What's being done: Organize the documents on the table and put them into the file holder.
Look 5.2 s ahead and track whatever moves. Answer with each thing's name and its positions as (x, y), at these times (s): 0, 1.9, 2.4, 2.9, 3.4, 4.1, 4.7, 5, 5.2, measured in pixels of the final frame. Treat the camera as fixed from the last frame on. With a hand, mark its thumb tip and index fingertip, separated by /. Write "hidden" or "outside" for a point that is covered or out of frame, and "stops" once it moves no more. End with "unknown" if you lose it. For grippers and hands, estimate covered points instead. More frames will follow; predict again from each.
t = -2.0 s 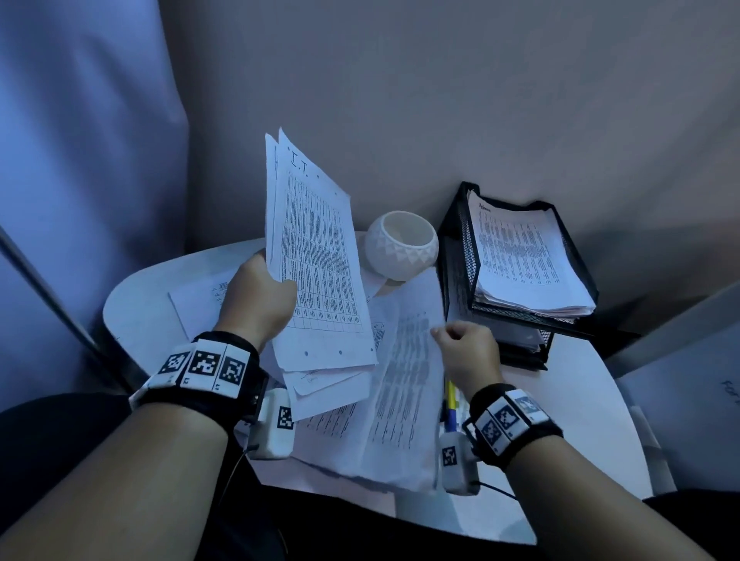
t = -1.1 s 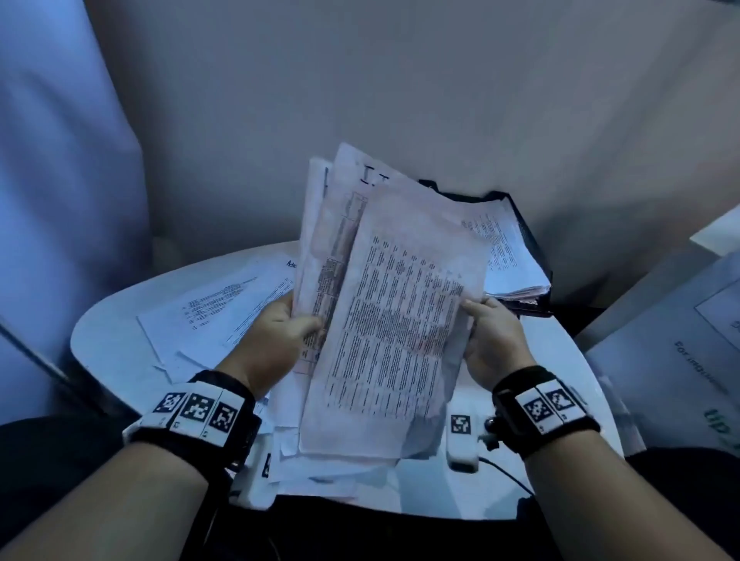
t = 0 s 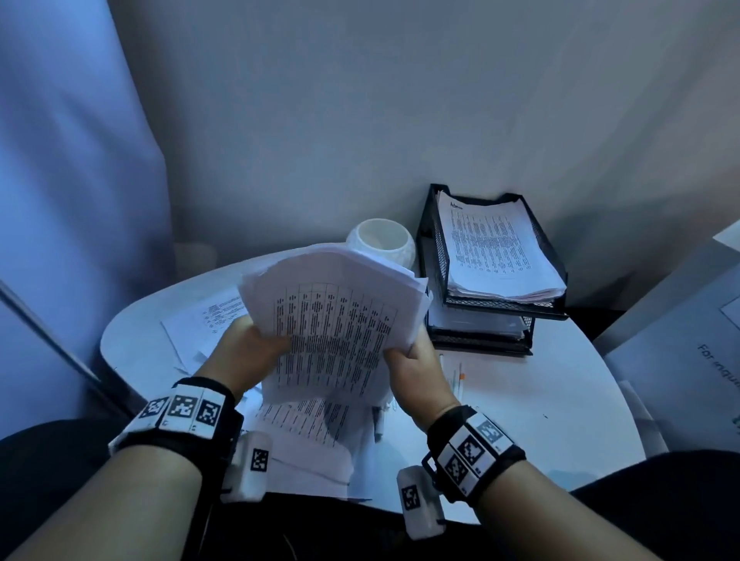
stack of papers marked I.T.: (333, 324) (493, 322) (472, 320) stops
printed sheet marked Admin: (298, 311) (298, 311) (298, 311) (298, 311) (294, 302) (317, 309) (283, 299) stops
printed sheet marked ADMIN: (306, 428) (306, 428) (306, 428) (306, 428) (306, 428) (315, 395) (319, 379) (317, 374) (322, 359)
left hand: (286, 345)/(296, 338) (330, 342)/(322, 345) (323, 336)/(314, 339) (305, 318)/(299, 319) (291, 306)/(290, 304) (286, 306)/(252, 269) (250, 290)/(242, 302) (250, 286)/(247, 297) (247, 285)/(247, 292)
right hand: (390, 352)/(381, 312) (508, 346)/(506, 340) (476, 309)/(475, 323) (346, 335)/(349, 332) (324, 331)/(325, 338) (361, 325)/(362, 318) (379, 347)/(387, 349) (371, 343)/(383, 344) (378, 334)/(376, 334)

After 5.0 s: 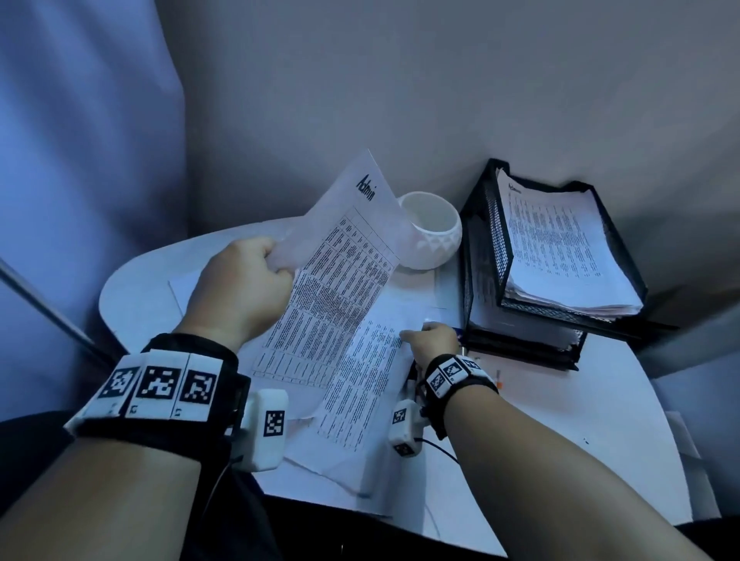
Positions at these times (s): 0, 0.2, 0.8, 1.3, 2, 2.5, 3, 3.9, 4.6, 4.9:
printed sheet marked Admin: (327, 295) (323, 290) (344, 288) (354, 259) hidden hidden hidden hidden hidden hidden
printed sheet marked ADMIN: (358, 387) (369, 371) (478, 344) (389, 328) (311, 294) (310, 293) (315, 301) (345, 308) hidden hidden
printed sheet marked ADMIN: (330, 492) (330, 492) (330, 492) (330, 492) (351, 406) (363, 393) (415, 363) (398, 359) (276, 260) (283, 256)
printed sheet with small heading: (182, 289) (182, 289) (182, 289) (182, 289) (182, 289) (182, 289) (182, 289) (182, 289) (324, 279) (326, 299)
left hand: (283, 265)/(278, 278) (279, 262)/(278, 272) (290, 258)/(294, 273) (375, 279)/(364, 296) (270, 262)/(285, 265) (270, 262)/(287, 263) (268, 264)/(288, 267) (372, 267)/(361, 304) (239, 244)/(242, 243) (245, 241)/(248, 241)
right hand: (403, 336)/(419, 342) (414, 329)/(412, 329) (549, 305)/(538, 307) (445, 299)/(453, 295) (369, 347)/(399, 308) (391, 334)/(417, 286) (471, 302)/(471, 304) (465, 307)/(465, 299) (345, 303)/(356, 277) (348, 307)/(346, 314)

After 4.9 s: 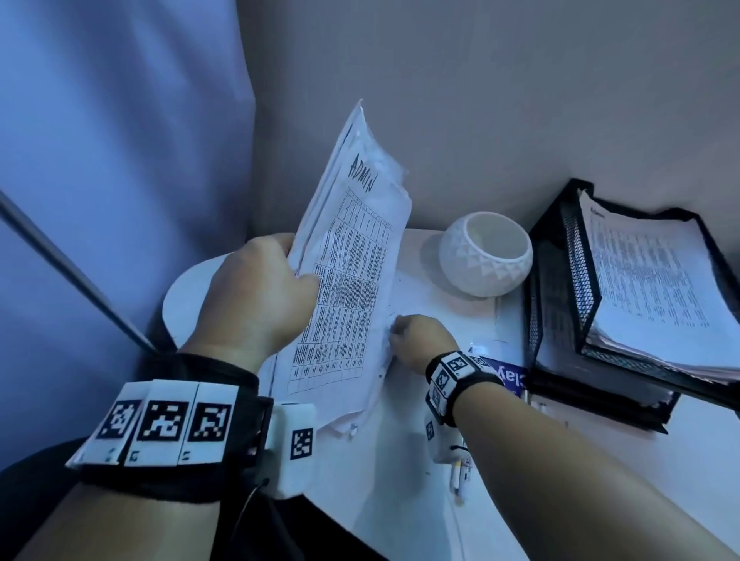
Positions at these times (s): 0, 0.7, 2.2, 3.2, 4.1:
printed sheet marked ADMIN: (345, 283) (352, 297) (431, 318) (346, 271) (360, 296)
printed sheet with small heading: (387, 335) (390, 415) (594, 399) (359, 282) (371, 303)
printed sheet marked H.R: hidden hidden (375, 463) (384, 370) (552, 343)
left hand: (311, 272)/(315, 275) (325, 277)/(333, 280) (390, 307)/(379, 315) (315, 272)/(312, 293) (329, 273)/(334, 295)
right hand: (402, 335)/(399, 341) (421, 355)/(456, 305) (626, 300)/(600, 301) (386, 358)/(433, 333) (572, 366)/(567, 368)

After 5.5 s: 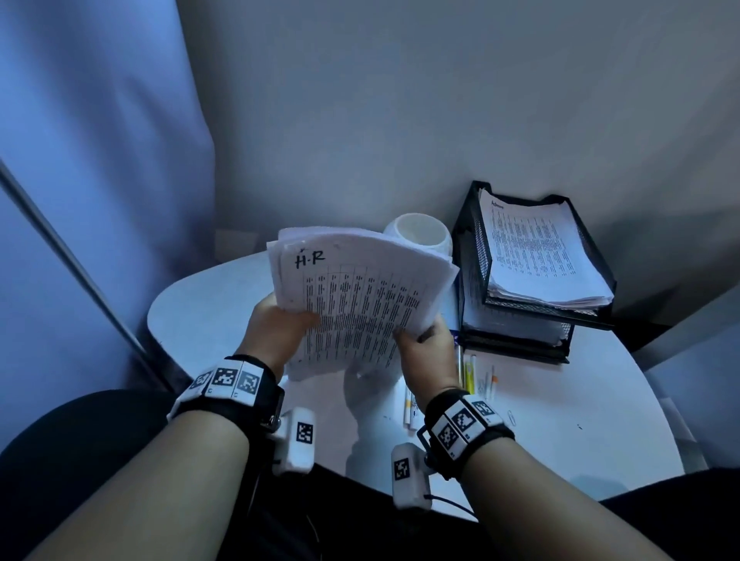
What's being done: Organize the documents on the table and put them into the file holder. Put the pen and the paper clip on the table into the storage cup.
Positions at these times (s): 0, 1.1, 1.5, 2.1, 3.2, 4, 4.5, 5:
printed sheet marked H.R: (358, 312) (402, 323) (507, 341) (509, 322) hidden (516, 326) stops
white faceted storage cup: (417, 236) (417, 236) (417, 236) (417, 236) (404, 241) (392, 324) (411, 354) (422, 360)
left hand: (318, 320)/(319, 304) (353, 325)/(353, 327) (353, 346)/(355, 348) (362, 332)/(362, 333) (360, 307)/(363, 306) (395, 356)/(392, 344) (375, 377)/(376, 367) (380, 382)/(383, 376)
right hand: (399, 329)/(404, 320) (442, 389)/(438, 374) (517, 390)/(517, 389) (538, 341)/(533, 341) (411, 273)/(415, 254) (403, 373)/(404, 349) (506, 387)/(502, 388) (498, 395)/(501, 388)

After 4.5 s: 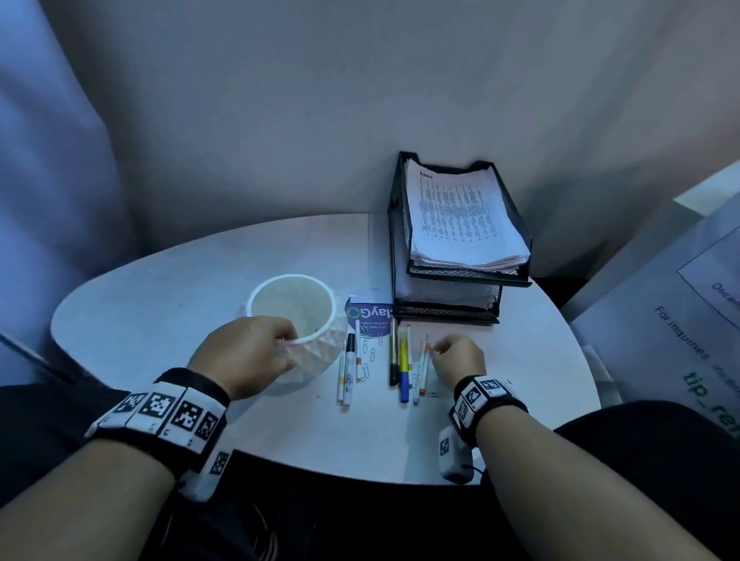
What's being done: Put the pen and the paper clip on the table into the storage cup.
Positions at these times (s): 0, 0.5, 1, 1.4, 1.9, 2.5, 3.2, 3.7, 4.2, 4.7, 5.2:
white faceted storage cup: (297, 326) (320, 328) (324, 339) (312, 329) (318, 324) (313, 327) (286, 308) (261, 305) (243, 303) (273, 318) (251, 306)
thin white pen with orange band: (424, 368) (424, 367) (431, 353) (432, 352) (395, 288) (345, 340) hidden hidden hidden hidden hidden
thin white pen: (417, 376) (417, 376) (417, 376) (417, 376) hidden hidden (418, 345) (361, 326) (363, 316) (371, 280) (304, 309)
thin white pen with orange band: (358, 350) (358, 350) (358, 350) (358, 350) (358, 350) (358, 350) (358, 350) (358, 350) (379, 317) (378, 280) hidden
left hand: (289, 356)/(291, 346) (297, 361)/(299, 355) (300, 369)/(303, 359) (300, 360)/(307, 349) (309, 364)/(317, 352) (311, 367)/(318, 351) (288, 349)/(292, 334) (272, 342)/(285, 334) (267, 342)/(282, 331) (285, 355)/(301, 344) (277, 344)/(293, 335)
right hand: (437, 352)/(433, 353) (431, 361)/(434, 353) (438, 362)/(438, 357) (429, 369)/(430, 365) (390, 282)/(387, 284) (394, 305)/(389, 300) (420, 361)/(422, 349) (364, 348)/(366, 350) (367, 332)/(369, 338) (358, 291)/(359, 281) (352, 295)/(347, 283)

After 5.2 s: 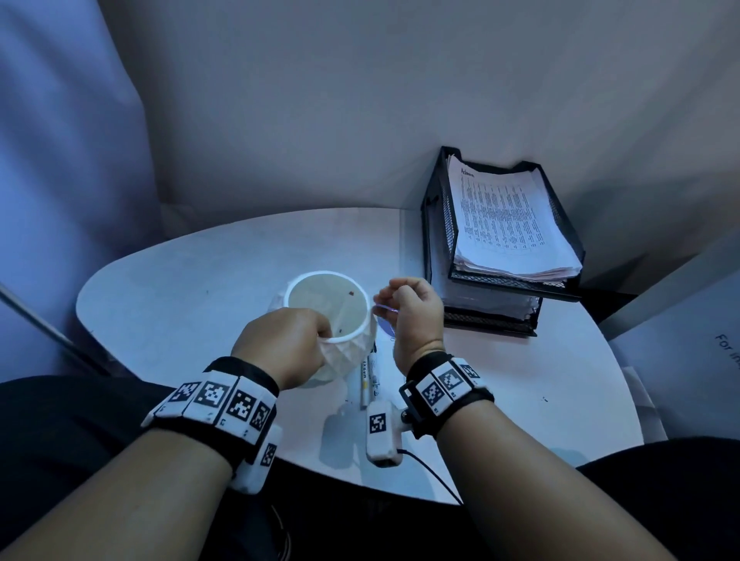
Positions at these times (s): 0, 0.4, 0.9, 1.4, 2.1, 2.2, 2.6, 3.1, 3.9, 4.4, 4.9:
white faceted storage cup: (328, 322) (305, 312) (307, 313) (308, 313) (350, 341) (347, 333) (348, 328) (350, 334) (332, 320) (322, 317) (331, 323)
thin white pen with orange band: (364, 384) (364, 384) (364, 384) (394, 319) hidden hidden hidden hidden hidden hidden hidden
white marker with black cap: (373, 372) (369, 359) (387, 334) (405, 330) (368, 351) (368, 339) (354, 335) (360, 339) (339, 317) (328, 315) hidden
yellow highlighter with blue cap: (439, 373) (439, 373) (439, 373) hidden hidden hidden (440, 376) (450, 323) (352, 315) (339, 315) (352, 326)
gold pen with black cap: (427, 354) (427, 354) (427, 354) (427, 354) (427, 354) (427, 354) (427, 354) (427, 354) (425, 353) (425, 336) (377, 290)
left hand: (313, 346)/(329, 337) (295, 339)/(308, 327) (297, 337)/(312, 327) (298, 338)/(313, 328) (332, 368)/(350, 356) (329, 363)/(344, 351) (333, 356)/(346, 341) (335, 362)/(348, 349) (320, 347)/(333, 336) (310, 342)/(325, 331) (322, 351)/(336, 336)
right hand: (394, 298)/(390, 285) (369, 359)/(372, 343) (384, 347)/(380, 343) (395, 340)/(392, 345) (397, 296)/(402, 296) (422, 300)/(422, 299) (443, 372)/(444, 359) (442, 334)/(438, 323) (419, 327)/(416, 326) (427, 356)/(424, 340) (364, 300)/(371, 294)

